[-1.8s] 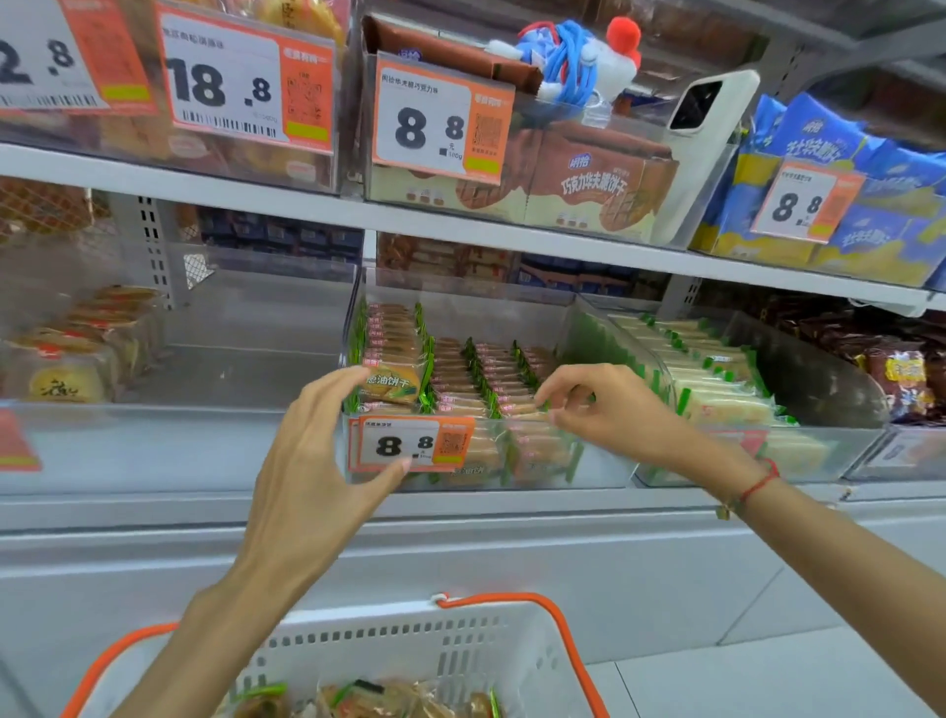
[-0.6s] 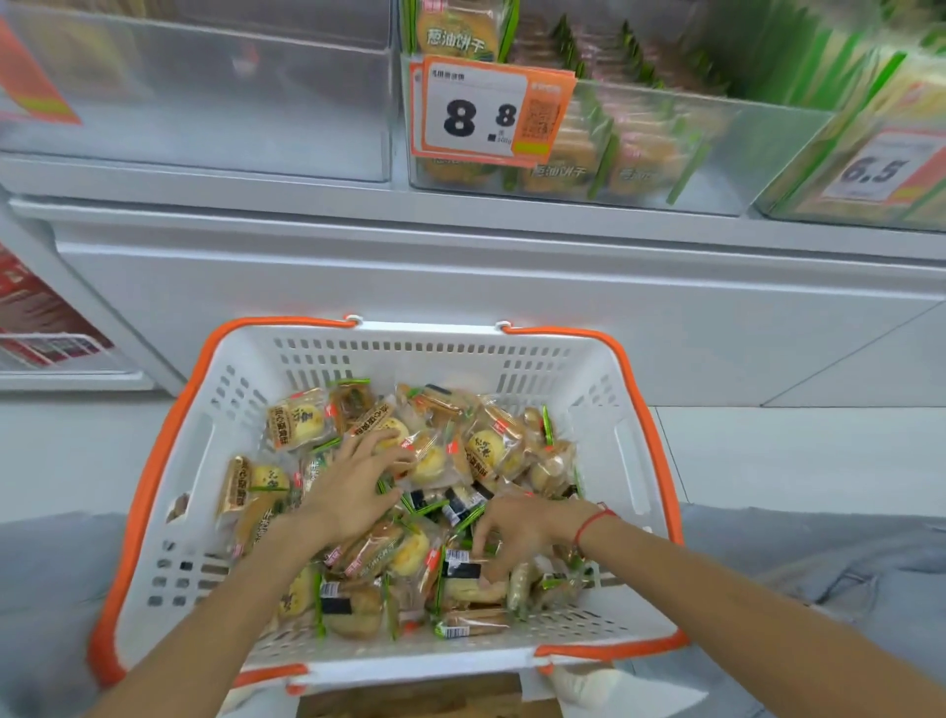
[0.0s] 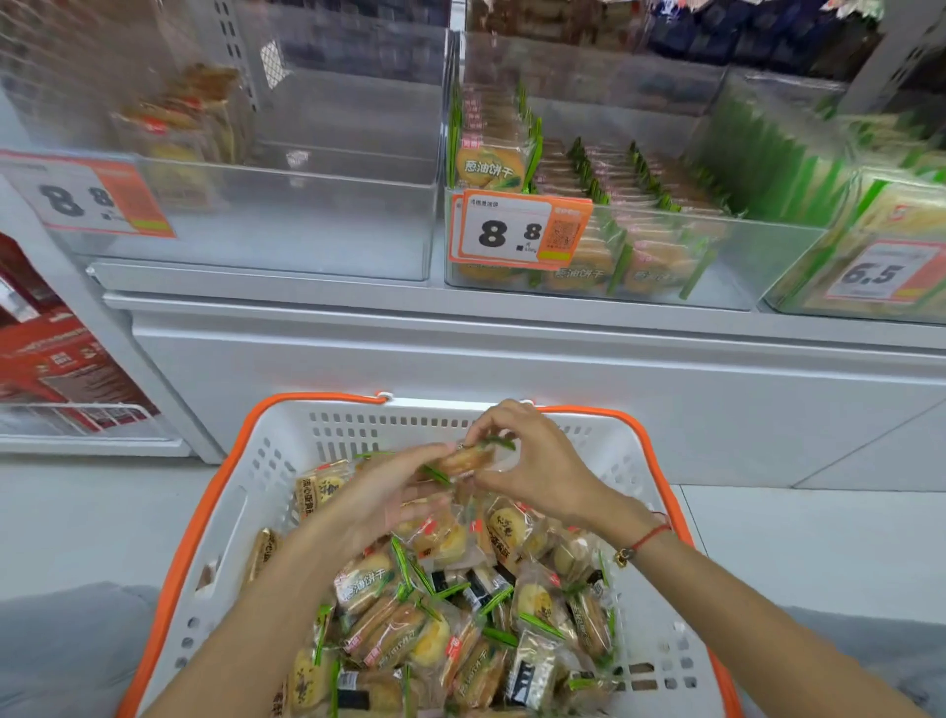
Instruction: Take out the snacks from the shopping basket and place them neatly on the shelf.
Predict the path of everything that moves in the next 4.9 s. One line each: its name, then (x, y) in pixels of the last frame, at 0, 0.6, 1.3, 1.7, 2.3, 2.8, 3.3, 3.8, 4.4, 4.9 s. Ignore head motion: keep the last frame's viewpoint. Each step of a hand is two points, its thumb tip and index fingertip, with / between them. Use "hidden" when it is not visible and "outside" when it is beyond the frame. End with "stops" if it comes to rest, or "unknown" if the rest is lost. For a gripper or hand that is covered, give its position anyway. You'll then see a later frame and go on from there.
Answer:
green-edged biscuit packet: (461, 462) (490, 410) (666, 159) (743, 199) (708, 223) (704, 227) (707, 231) stops
green-edged biscuit packet: (465, 475) (465, 475) (465, 475) (465, 475) (465, 475) (465, 475) (465, 475) (465, 475) (453, 474) (484, 458)
left hand: (460, 447)/(465, 454) (490, 417)/(486, 392) (501, 197)/(421, 64) (517, 194)/(449, 73) (522, 190)/(451, 76) (517, 187)/(454, 78) (507, 207)/(476, 113) (426, 505)/(430, 448) (419, 536)/(425, 481) (444, 457)/(445, 442)
right hand: (462, 478)/(461, 439) (488, 388)/(491, 361) (683, 180)/(668, 150) (741, 193)/(725, 186) (703, 223)/(701, 216) (714, 220)/(696, 222) (696, 199)/(692, 198) (530, 500)/(517, 493) (476, 482)/(476, 471) (510, 452)/(492, 446)

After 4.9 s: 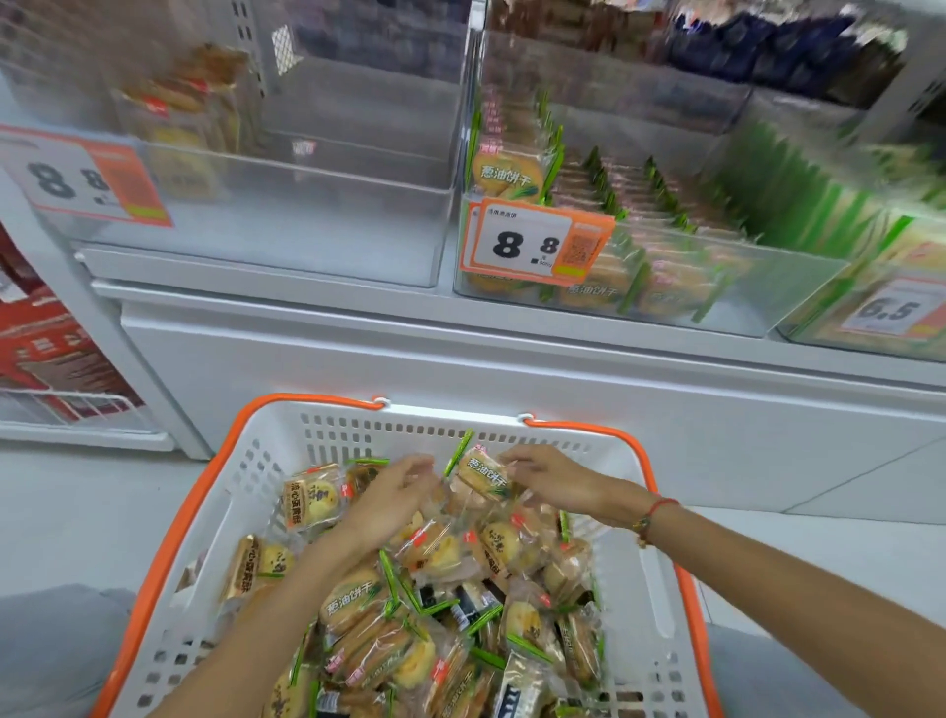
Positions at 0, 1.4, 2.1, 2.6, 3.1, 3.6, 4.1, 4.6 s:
green-edged biscuit packet: (482, 472) (746, 234) (742, 259) (739, 275) stops
green-edged biscuit packet: hidden hidden hidden hidden hidden (522, 613) (519, 491) (589, 376)
left hand: (441, 469)/(443, 453) (538, 226)/(480, 89) (525, 262)/(512, 157) (398, 550)/(420, 507) (396, 574)/(413, 521) (390, 537)/(397, 502) (532, 507)/(526, 481) (586, 376)/(596, 358)
right hand: (510, 467)/(491, 459) (751, 237)/(723, 234) (720, 251)/(708, 242) (494, 540)/(489, 533) (474, 571)/(467, 527) (515, 668)/(518, 626) (531, 462)/(530, 474) (592, 367)/(584, 349)

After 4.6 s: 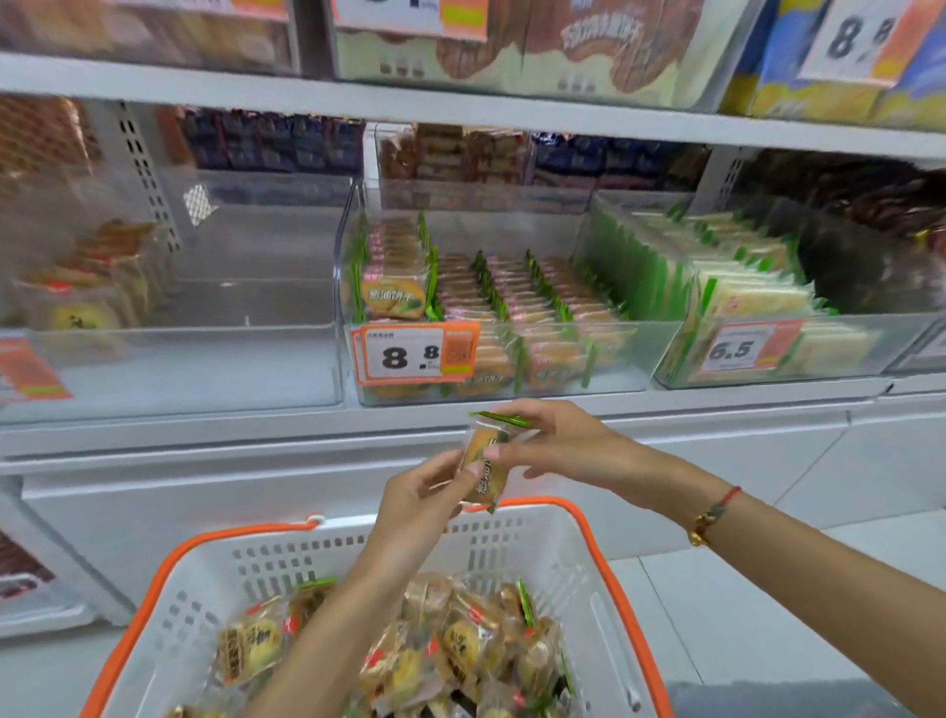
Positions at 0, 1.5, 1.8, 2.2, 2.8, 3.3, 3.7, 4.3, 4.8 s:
green-edged biscuit packet: (488, 459) (608, 334) (610, 342) (612, 354) stops
green-edged biscuit packet: (514, 603) (514, 603) (514, 603) (514, 603) (514, 603) (507, 597) (518, 566) (511, 454) (515, 588)
left hand: (481, 461)/(488, 442) (419, 333)/(332, 253) (408, 382)/(386, 325) (386, 591)/(397, 563) (357, 694)/(352, 618) (356, 690)/(353, 618) (393, 618)/(399, 585) (501, 447)/(507, 442) (446, 535)/(459, 534)
right hand: (483, 453)/(476, 436) (616, 313)/(597, 316) (571, 365)/(560, 361) (505, 590)/(494, 591) (469, 661)/(455, 616) (529, 615)/(520, 595) (530, 559)/(505, 549) (536, 431)/(513, 412) (558, 567)/(546, 574)

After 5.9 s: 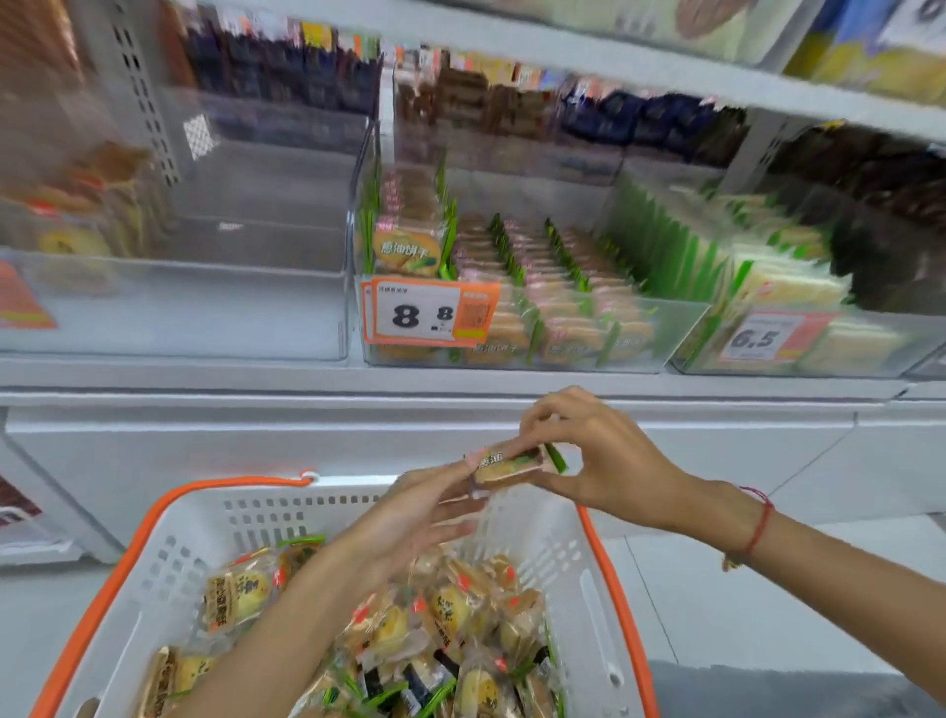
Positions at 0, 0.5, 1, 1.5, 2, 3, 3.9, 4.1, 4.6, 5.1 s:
green-edged biscuit packet: (514, 466) (657, 267) (664, 289) (646, 330) (641, 330) (636, 344) stops
yellow pastry in clear wrapper: hidden hidden hidden hidden hidden (449, 600) (390, 536) (350, 452) (110, 232) (31, 226)
left hand: (480, 460)/(496, 474) (619, 304)/(628, 277) (639, 309)/(625, 308) (626, 312)/(622, 311) (630, 297)/(621, 296) (352, 656)/(345, 574) (377, 520)/(387, 495) (317, 450)/(336, 441) outside outside
right hand: (522, 485)/(494, 440) (661, 284)/(665, 243) (666, 277)/(646, 269) (655, 304)/(637, 306) (654, 294)/(628, 298) outside/(446, 655) (396, 491)/(394, 473) (371, 438)/(381, 404) (109, 238)/(140, 160) (34, 223)/(68, 212)

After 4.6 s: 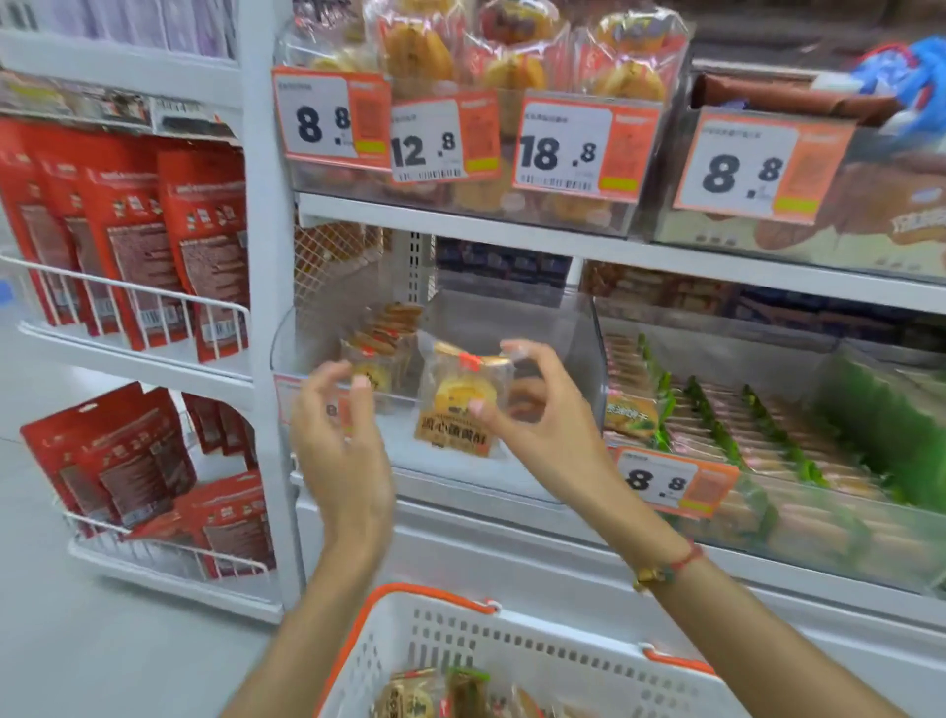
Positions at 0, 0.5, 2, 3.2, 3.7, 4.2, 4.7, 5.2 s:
yellow pastry in clear wrapper: (461, 397) (367, 367) (355, 377) (355, 377) (355, 377) hidden hidden hidden
yellow pastry in clear wrapper: hidden hidden outside (523, 694) (462, 472) (349, 350) (331, 371) (353, 374)
left hand: (360, 377)/(356, 362) (268, 341)/(242, 314) (405, 552)/(419, 543) (506, 673)/(486, 642) (433, 494)/(443, 471) (268, 353)/(239, 324) (275, 357)/(261, 334) (364, 437)/(380, 438)
right hand: (467, 404)/(493, 353) (368, 365)/(387, 358) (474, 645)/(462, 628) outside/(514, 638) (470, 461)/(463, 433) (352, 347)/(369, 328) (337, 378)/(346, 367) (441, 465)/(435, 445)

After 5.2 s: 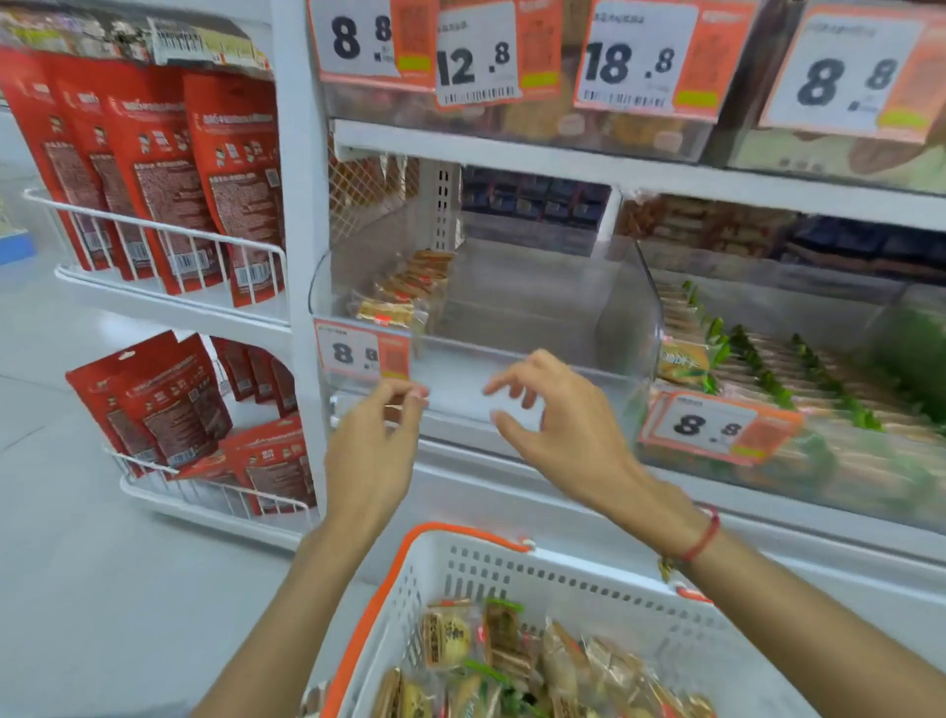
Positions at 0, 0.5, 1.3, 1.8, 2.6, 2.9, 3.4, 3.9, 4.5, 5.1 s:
yellow pastry in clear wrapper: (452, 635) (452, 635) (460, 632) (474, 445) (365, 315) (376, 318) (374, 320) (393, 326) stops
green-edged biscuit packet: hidden hidden outside outside outside outside outside outside outside (607, 656)
left hand: (413, 384)/(428, 386) (408, 711)/(424, 672) (425, 676)/(448, 639) (460, 443)/(471, 407) (339, 311)/(371, 286) (344, 330)/(363, 316) (344, 331)/(378, 307) (473, 484)/(484, 468) outside/(499, 665) (600, 616)/(594, 581)
right hand: (492, 412)/(486, 392) (488, 704)/(498, 694) (478, 641)/(491, 648) (491, 426)/(493, 414) (366, 307)/(369, 304) (392, 333)/(380, 329) (394, 321)/(402, 346) (528, 541)/(511, 540) outside/(575, 700) (616, 714)/(591, 645)

